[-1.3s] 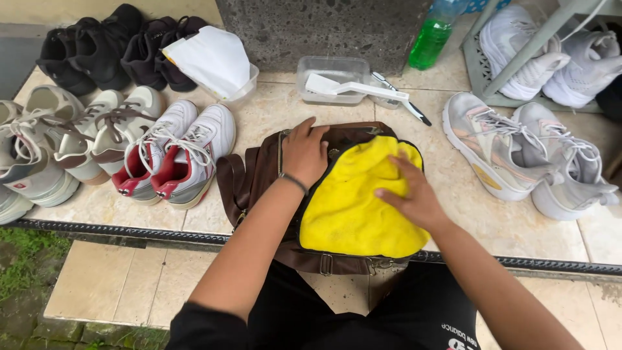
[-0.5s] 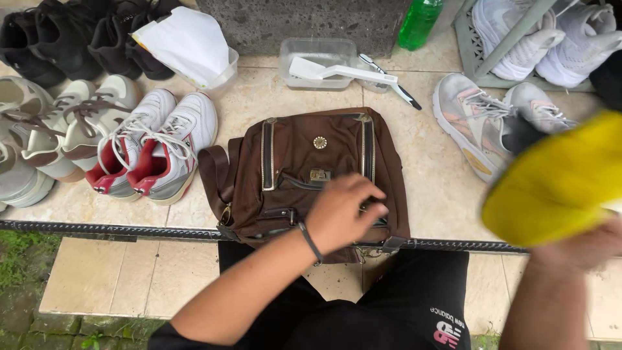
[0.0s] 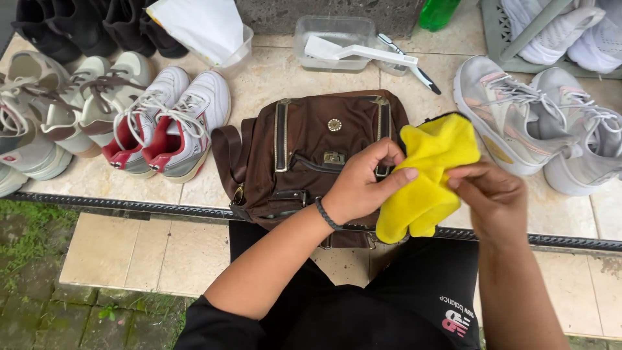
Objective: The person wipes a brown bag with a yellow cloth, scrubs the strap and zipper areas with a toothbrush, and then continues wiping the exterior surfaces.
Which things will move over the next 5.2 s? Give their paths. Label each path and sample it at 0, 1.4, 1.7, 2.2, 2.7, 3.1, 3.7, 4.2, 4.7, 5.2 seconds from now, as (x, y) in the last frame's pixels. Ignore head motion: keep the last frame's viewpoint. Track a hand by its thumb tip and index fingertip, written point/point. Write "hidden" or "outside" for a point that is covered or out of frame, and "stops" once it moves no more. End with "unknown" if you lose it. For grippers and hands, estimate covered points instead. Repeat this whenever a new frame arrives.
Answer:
brown bag: (321, 163) (324, 160) (328, 159) (325, 160) (340, 147) (345, 147) (348, 150) (356, 150) (347, 161) (352, 161)
yellow and grey cloth: (426, 175) (429, 172) (444, 172) (425, 177) (475, 128) (466, 136) (488, 198) stops
left hand: (413, 172)/(397, 169) (352, 198)/(348, 195) (353, 176)/(350, 173) (318, 162)/(318, 157) (334, 214)/(329, 168) (327, 214)/(306, 199) (290, 170)/(284, 167) (263, 106)/(271, 104) (266, 105)/(274, 103) (270, 112)/(277, 111)
right hand: (449, 182)/(453, 172) (402, 191)/(396, 177) (414, 199)/(402, 173) (407, 207)/(413, 174) (511, 140)/(518, 136) (452, 171)/(459, 168) (453, 142)/(447, 118) (459, 104)/(452, 100) (409, 142)/(398, 137) (426, 113)/(435, 109)

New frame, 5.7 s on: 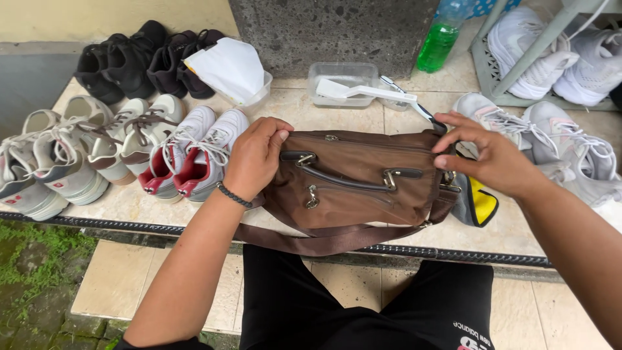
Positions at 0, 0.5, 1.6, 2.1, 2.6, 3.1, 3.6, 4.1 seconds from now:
brown bag: (352, 181) (354, 177) (355, 161) (342, 159) (368, 179) (363, 176) (359, 167) (351, 172)
left hand: (281, 131)/(288, 132) (280, 128)/(287, 129) (268, 125)/(264, 110) (252, 108)/(249, 97) (241, 124)/(241, 117) (280, 109)/(276, 116) (331, 157)/(325, 136) (311, 215)/(315, 188)
right hand: (438, 163)/(435, 154) (436, 160)/(437, 147) (464, 104)/(460, 87) (424, 116)/(437, 88) (500, 118)/(501, 103) (431, 109)/(436, 102) (395, 142)/(392, 124) (420, 202)/(415, 181)

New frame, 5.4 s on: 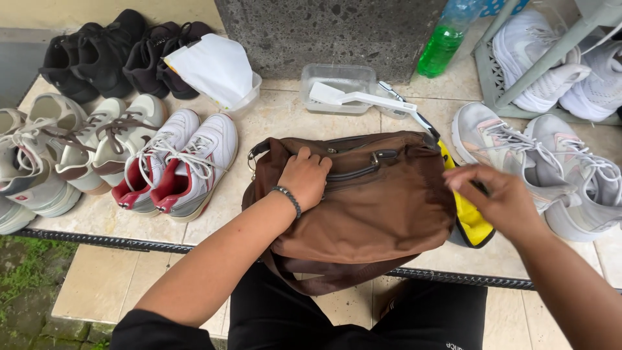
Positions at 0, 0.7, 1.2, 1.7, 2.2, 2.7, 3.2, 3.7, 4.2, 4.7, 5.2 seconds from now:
yellow and grey cloth: (466, 206) (472, 198) (532, 158) (434, 171) (430, 191) stops
white scrub brush: (358, 97) (358, 97) (358, 97) (358, 97) (350, 93) (337, 68) (334, 78) (315, 77) stops
black and white toothbrush: (408, 108) (408, 108) (408, 108) (408, 108) (408, 108) (408, 108) (408, 108) (408, 108) (381, 64) (298, 78) (279, 91)
left hand: (322, 182)/(322, 170) (323, 182)/(320, 174) (322, 177)/(320, 169) (323, 170)/(324, 152) (320, 143)/(314, 132) (319, 150)/(312, 134) (313, 153)/(309, 137) (313, 155)/(311, 140) (313, 155)/(311, 140) (314, 156)/(312, 140) (306, 145)/(303, 134)
right hand: (451, 187)/(447, 181) (465, 193)/(469, 184) outside (439, 183)/(427, 170) (384, 114)/(383, 94) (380, 85)/(374, 73) (379, 96)/(378, 88) (421, 114)/(419, 104) (429, 95)/(424, 86) (354, 95)/(348, 91) (365, 96)/(358, 91)

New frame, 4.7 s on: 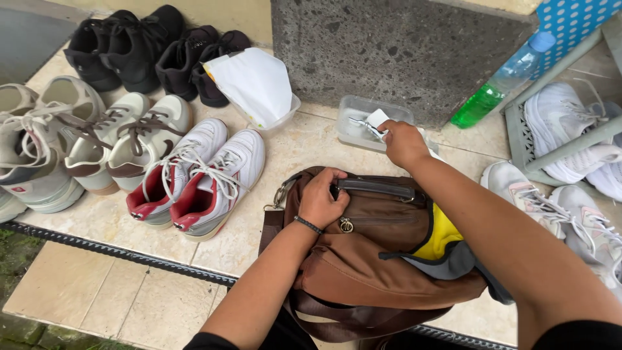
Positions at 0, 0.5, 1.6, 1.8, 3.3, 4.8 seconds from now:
black and white toothbrush: (374, 130) (381, 147) (378, 187) (384, 190) (398, 194) (409, 192)
left hand: (343, 194)/(343, 177) (340, 184)/(339, 172) (343, 187)/(327, 174) stops
right hand: (387, 136)/(380, 131) (401, 141)/(395, 135) (392, 186)/(389, 179) (401, 192)/(398, 185) (395, 200)/(393, 194) (410, 201)/(407, 198)

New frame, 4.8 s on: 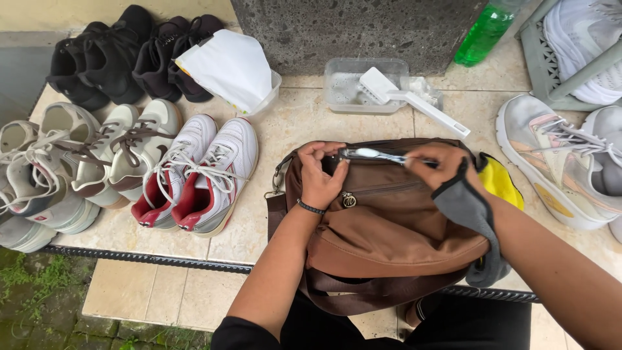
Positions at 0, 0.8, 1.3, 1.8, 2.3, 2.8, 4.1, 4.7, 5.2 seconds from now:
black and white toothbrush: (387, 157) (389, 157) (392, 148) (395, 146) (412, 137) (383, 167) (419, 150) (390, 170) (418, 156)
left hand: (344, 159)/(321, 147) (348, 162)/(326, 148) (349, 162)/(326, 147) (348, 161)/(323, 146) (360, 167)/(354, 154) (349, 157)/(334, 161) (357, 167)/(340, 167) stops
right hand: (409, 162)/(406, 159) (399, 155)/(399, 148) (401, 149)/(398, 147) (402, 152)/(399, 145) (424, 150)/(419, 148) (406, 179)/(392, 160) (432, 170)/(421, 154) (414, 180)/(399, 164) (434, 170)/(420, 153)

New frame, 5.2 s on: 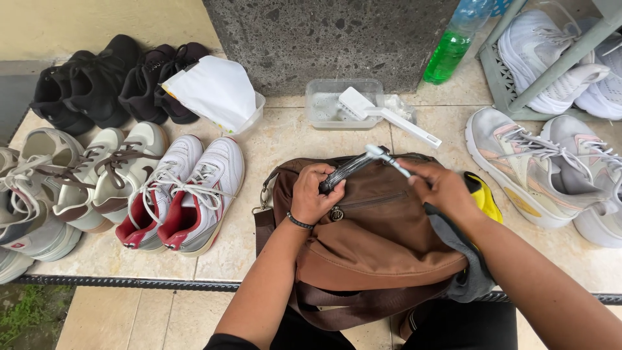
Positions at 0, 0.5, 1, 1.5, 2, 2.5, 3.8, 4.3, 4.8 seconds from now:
black and white toothbrush: (397, 166) (399, 163) (379, 179) (404, 158) (370, 173) (390, 168) (401, 138) (373, 179) (377, 173)
left hand: (341, 180)/(326, 181) (341, 180)/(326, 181) (341, 180)/(324, 182) (340, 180)/(324, 182) (341, 174)/(322, 167) (337, 174)/(319, 166) (320, 159)/(318, 161) (325, 163)/(321, 158) (330, 166)/(327, 164)
right hand: (412, 179)/(398, 163) (412, 178)/(401, 161) (403, 189)/(390, 171) (419, 175)/(410, 159) (396, 187)/(381, 169) (408, 184)/(395, 168) (403, 151)/(397, 138) (387, 197)/(383, 181) (387, 186)/(381, 175)

